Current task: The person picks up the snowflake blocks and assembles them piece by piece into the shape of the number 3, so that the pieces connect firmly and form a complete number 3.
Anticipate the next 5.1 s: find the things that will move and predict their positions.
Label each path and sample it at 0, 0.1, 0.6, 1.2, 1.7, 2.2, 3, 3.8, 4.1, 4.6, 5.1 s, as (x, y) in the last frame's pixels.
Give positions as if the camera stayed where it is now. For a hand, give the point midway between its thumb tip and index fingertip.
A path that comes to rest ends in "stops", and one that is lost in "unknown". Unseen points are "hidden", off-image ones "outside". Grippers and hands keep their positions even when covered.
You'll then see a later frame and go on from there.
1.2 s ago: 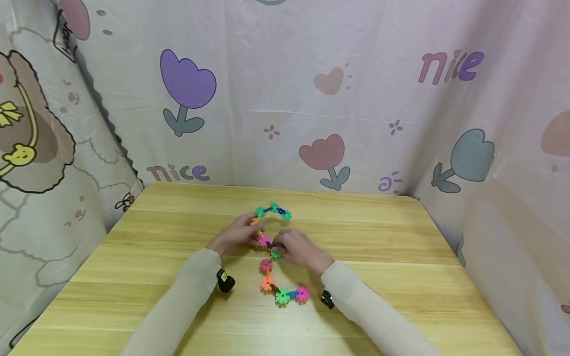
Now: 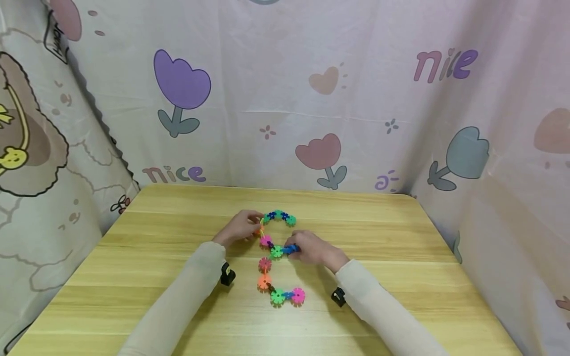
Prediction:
colorful snowflake block number 3: (276, 252) (276, 252) (277, 252) (281, 254) (284, 242) (279, 231) (282, 235) (288, 249) (285, 245) stops
left hand: (256, 223) (257, 222) (254, 225) (249, 227) (246, 232) (239, 222) (249, 208) (251, 222) (257, 217) (248, 211) (245, 215)
right hand: (281, 256) (281, 255) (281, 253) (276, 291) (288, 279) (291, 245) (297, 241) (299, 258) (291, 256) (285, 259) (282, 276)

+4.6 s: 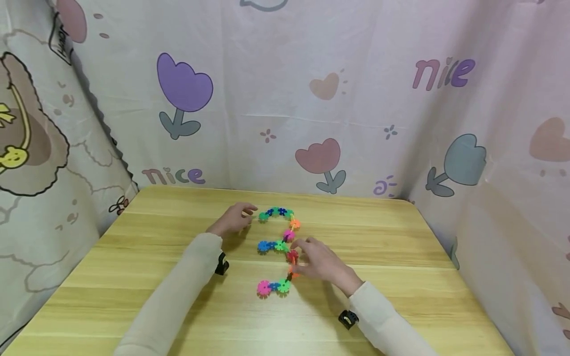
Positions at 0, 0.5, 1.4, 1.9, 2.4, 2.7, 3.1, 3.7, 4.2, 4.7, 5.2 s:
left hand: (248, 214) (244, 217) (242, 220) (242, 221) (281, 245) (284, 246) (283, 246) stops
right hand: (284, 262) (280, 279) (284, 279) (294, 261) (289, 240) (288, 241) (288, 241) (289, 245) stops

